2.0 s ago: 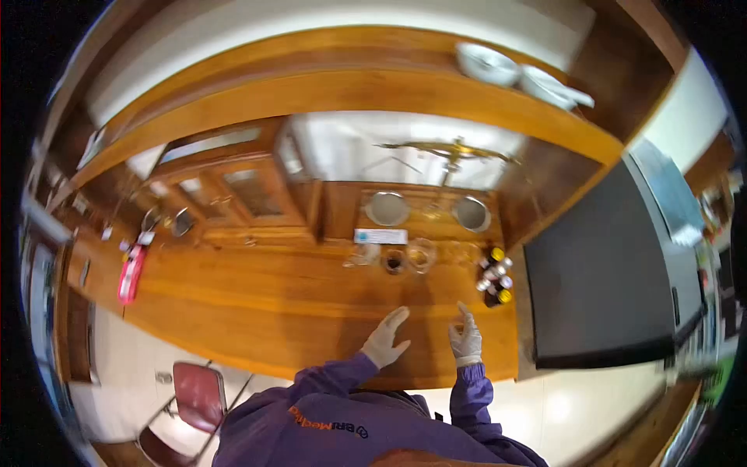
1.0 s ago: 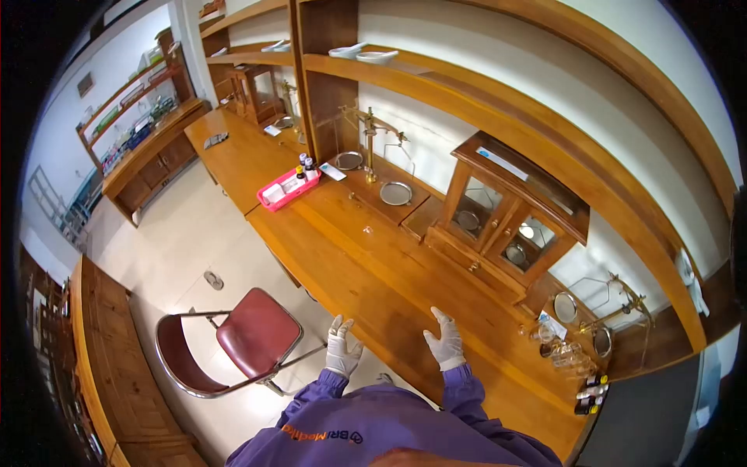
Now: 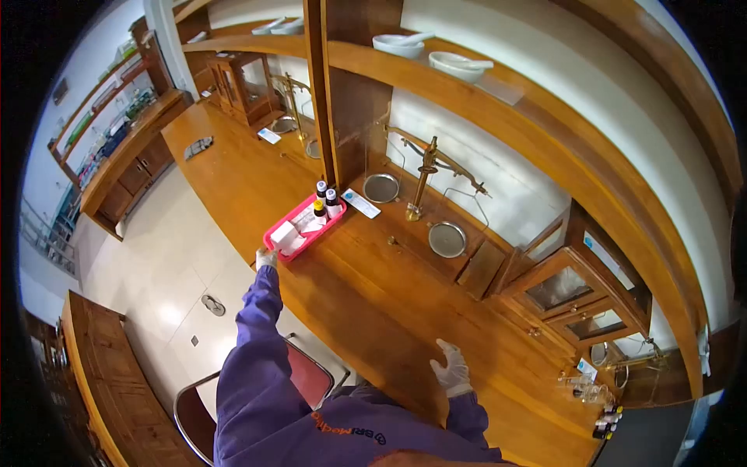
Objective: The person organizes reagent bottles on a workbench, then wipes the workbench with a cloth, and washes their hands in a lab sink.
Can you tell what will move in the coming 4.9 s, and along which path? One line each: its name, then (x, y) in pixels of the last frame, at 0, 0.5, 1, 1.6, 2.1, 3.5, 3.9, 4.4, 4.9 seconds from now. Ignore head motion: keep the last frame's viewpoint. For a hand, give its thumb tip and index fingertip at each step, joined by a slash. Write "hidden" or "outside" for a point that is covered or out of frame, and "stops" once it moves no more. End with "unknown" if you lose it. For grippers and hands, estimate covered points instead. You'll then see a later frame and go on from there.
pink plastic basket with bottles and papers: (303, 226) (305, 229) (309, 235) (324, 265) (400, 330) (529, 408) (539, 404) (544, 398) (543, 396)
left hand: (276, 249)/(265, 246) (277, 249)/(271, 249) (278, 258)/(276, 254) (287, 285)/(285, 279) (355, 334)/(354, 325) (504, 433)/(495, 419) (517, 432)/(511, 423) (520, 424)/(516, 418) (520, 422)/(517, 416)
right hand: (433, 361)/(442, 342) (424, 345)/(435, 327) (424, 347)/(434, 331) (412, 353)/(423, 337) (402, 364)/(414, 356) (529, 418)/(538, 414) (544, 412)/(549, 406) (550, 409)/(554, 402) (550, 409)/(556, 399)

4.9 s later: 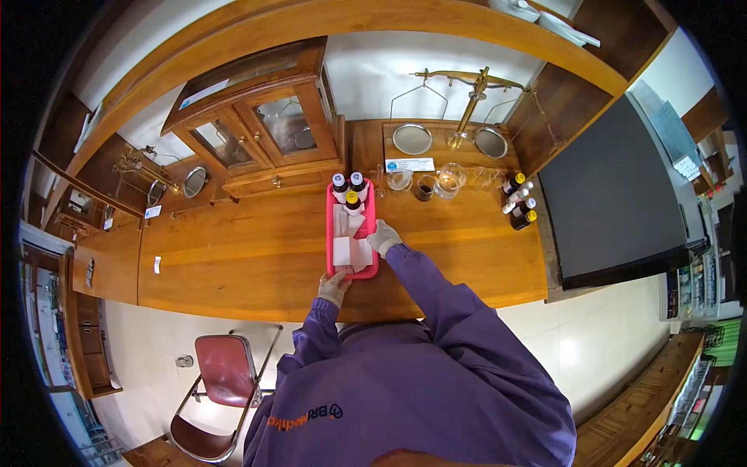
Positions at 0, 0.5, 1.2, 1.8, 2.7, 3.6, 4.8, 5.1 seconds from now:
small white paper slip: (158, 264) (158, 264) (158, 264) (158, 264) (214, 254) (341, 257) hidden hidden
left hand: (341, 271)/(337, 267) (337, 278)/(331, 271) (257, 338)/(255, 335) (155, 279)/(156, 281) (204, 257)/(205, 259) (339, 262)/(335, 258) (146, 339)/(156, 313) (166, 336)/(164, 328)
right hand: (369, 236)/(379, 221) (372, 248)/(379, 239) (313, 261)/(312, 256) (243, 285)/(238, 281) (251, 290)/(254, 286) (328, 305)/(327, 300) (179, 372)/(175, 371) (179, 378)/(179, 374)

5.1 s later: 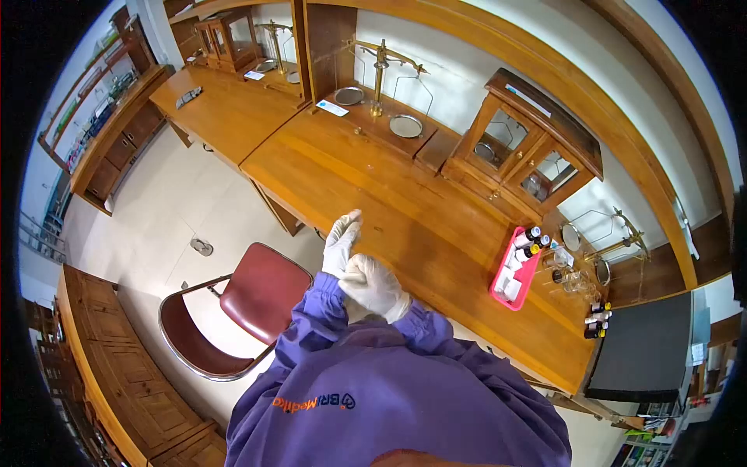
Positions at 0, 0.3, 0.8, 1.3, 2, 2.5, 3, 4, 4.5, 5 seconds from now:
white latex glove: (341, 244) (349, 255) (411, 247) (414, 267) (481, 315) (499, 296) (498, 299) stops
white latex glove: hidden hidden hidden hidden hidden hidden (517, 292) (468, 247) (488, 323) (506, 302)
left hand: (354, 225)/(355, 215) (363, 240)/(367, 241) (396, 269)/(391, 267) (406, 267)/(407, 244) (492, 298)/(492, 292) (510, 291)/(515, 281) (532, 306)/(532, 302) (495, 264)/(493, 263) (514, 313)/(522, 300) (443, 324)/(439, 312)
right hand: (345, 278)/(350, 274) (357, 252)/(366, 252) (442, 229)/(448, 233) (432, 255)/(435, 252) (501, 306)/(502, 303) (526, 293)/(538, 282) (549, 283)/(537, 270) (529, 359)/(525, 353) (513, 320)/(514, 317) (526, 295)/(539, 288)

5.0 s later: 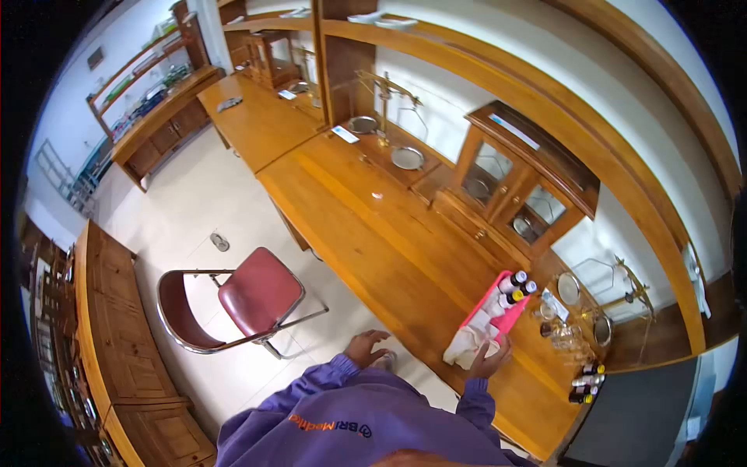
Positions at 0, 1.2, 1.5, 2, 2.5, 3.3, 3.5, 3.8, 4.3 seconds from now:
red folding chair: (239, 300) (239, 300) (240, 302) (249, 301) (272, 327) (412, 454) (421, 461) (430, 459) (427, 448)
left hand: (387, 350)/(387, 337) (164, 409)/(155, 402) (136, 356)/(129, 347) (168, 285)/(172, 283) (188, 322)/(191, 314) outside outside (323, 452)/(330, 458) (138, 317)/(132, 300)
right hand: (487, 339)/(504, 334) (185, 370)/(184, 360) (184, 339)/(191, 331) (192, 338)/(199, 343) (228, 381)/(234, 383) outside outside outside (259, 396)/(273, 402)

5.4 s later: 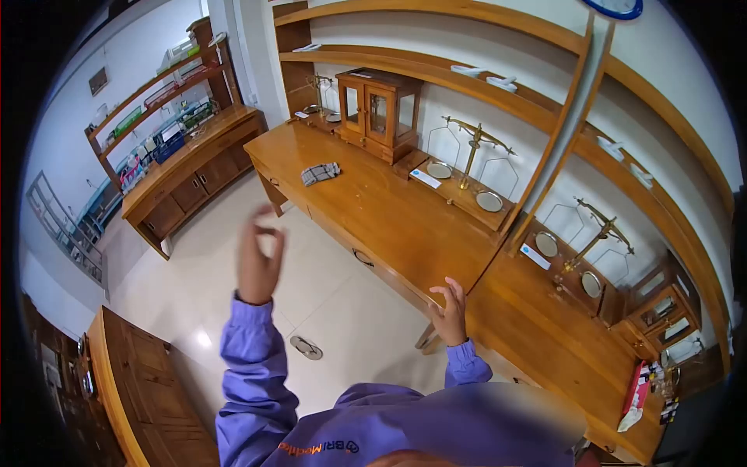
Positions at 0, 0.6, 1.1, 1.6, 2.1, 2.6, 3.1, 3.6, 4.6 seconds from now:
grey checkered cloth: (320, 173) (320, 173) (361, 186) (417, 220) (470, 249) (529, 325) (581, 324) (560, 296) (548, 320)
left hand: (286, 234)/(272, 208) (331, 199)/(327, 183) (359, 196)/(356, 190) (396, 226)/(398, 224) (433, 253)/(434, 255) (458, 267)/(460, 268) (474, 299)/(476, 299) (490, 307)/(494, 305) (471, 307)/(475, 303)
right hand: (433, 304)/(437, 291) (396, 244)/(402, 234) (395, 231)/(405, 228) (402, 229)/(418, 224) (458, 262)/(469, 258) (520, 316)/(536, 333) (573, 323)/(586, 322) (550, 298)/(556, 288) (551, 328)/(551, 320)

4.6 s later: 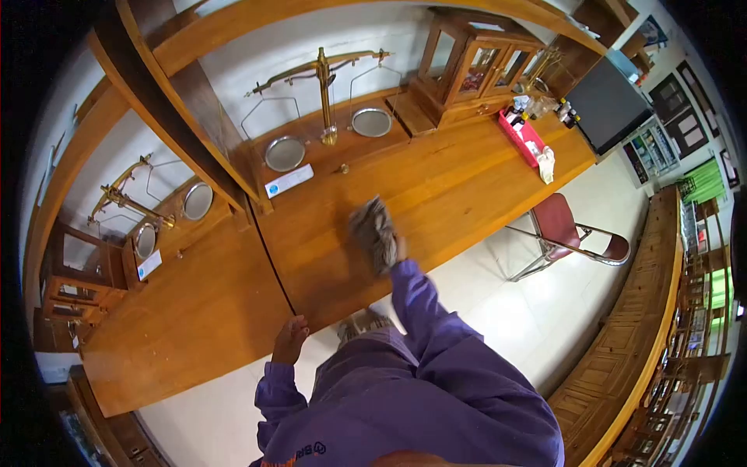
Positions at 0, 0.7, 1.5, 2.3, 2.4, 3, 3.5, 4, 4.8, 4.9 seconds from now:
grey checkered cloth: (373, 231) (393, 171) (432, 199) (456, 133) (435, 135) (414, 155) (276, 244) (412, 168) (385, 100) (377, 100)
left hand: (305, 331)/(302, 319) (317, 319)/(311, 309) (315, 320)/(311, 305) (368, 257)/(352, 238) (368, 256)/(352, 237) (340, 295)/(319, 281) (299, 310)/(284, 298) (303, 292)/(293, 277) (365, 136)/(354, 141) (364, 132)/(356, 136)
right hand: (386, 227)/(376, 218) (393, 187)/(401, 171) (423, 212)/(433, 200) (449, 152)/(455, 142) (430, 160)/(434, 148) (406, 178)/(408, 168) (285, 267)/(277, 256) (399, 188)/(407, 176) (390, 121)/(386, 110) (379, 117)/(376, 106)

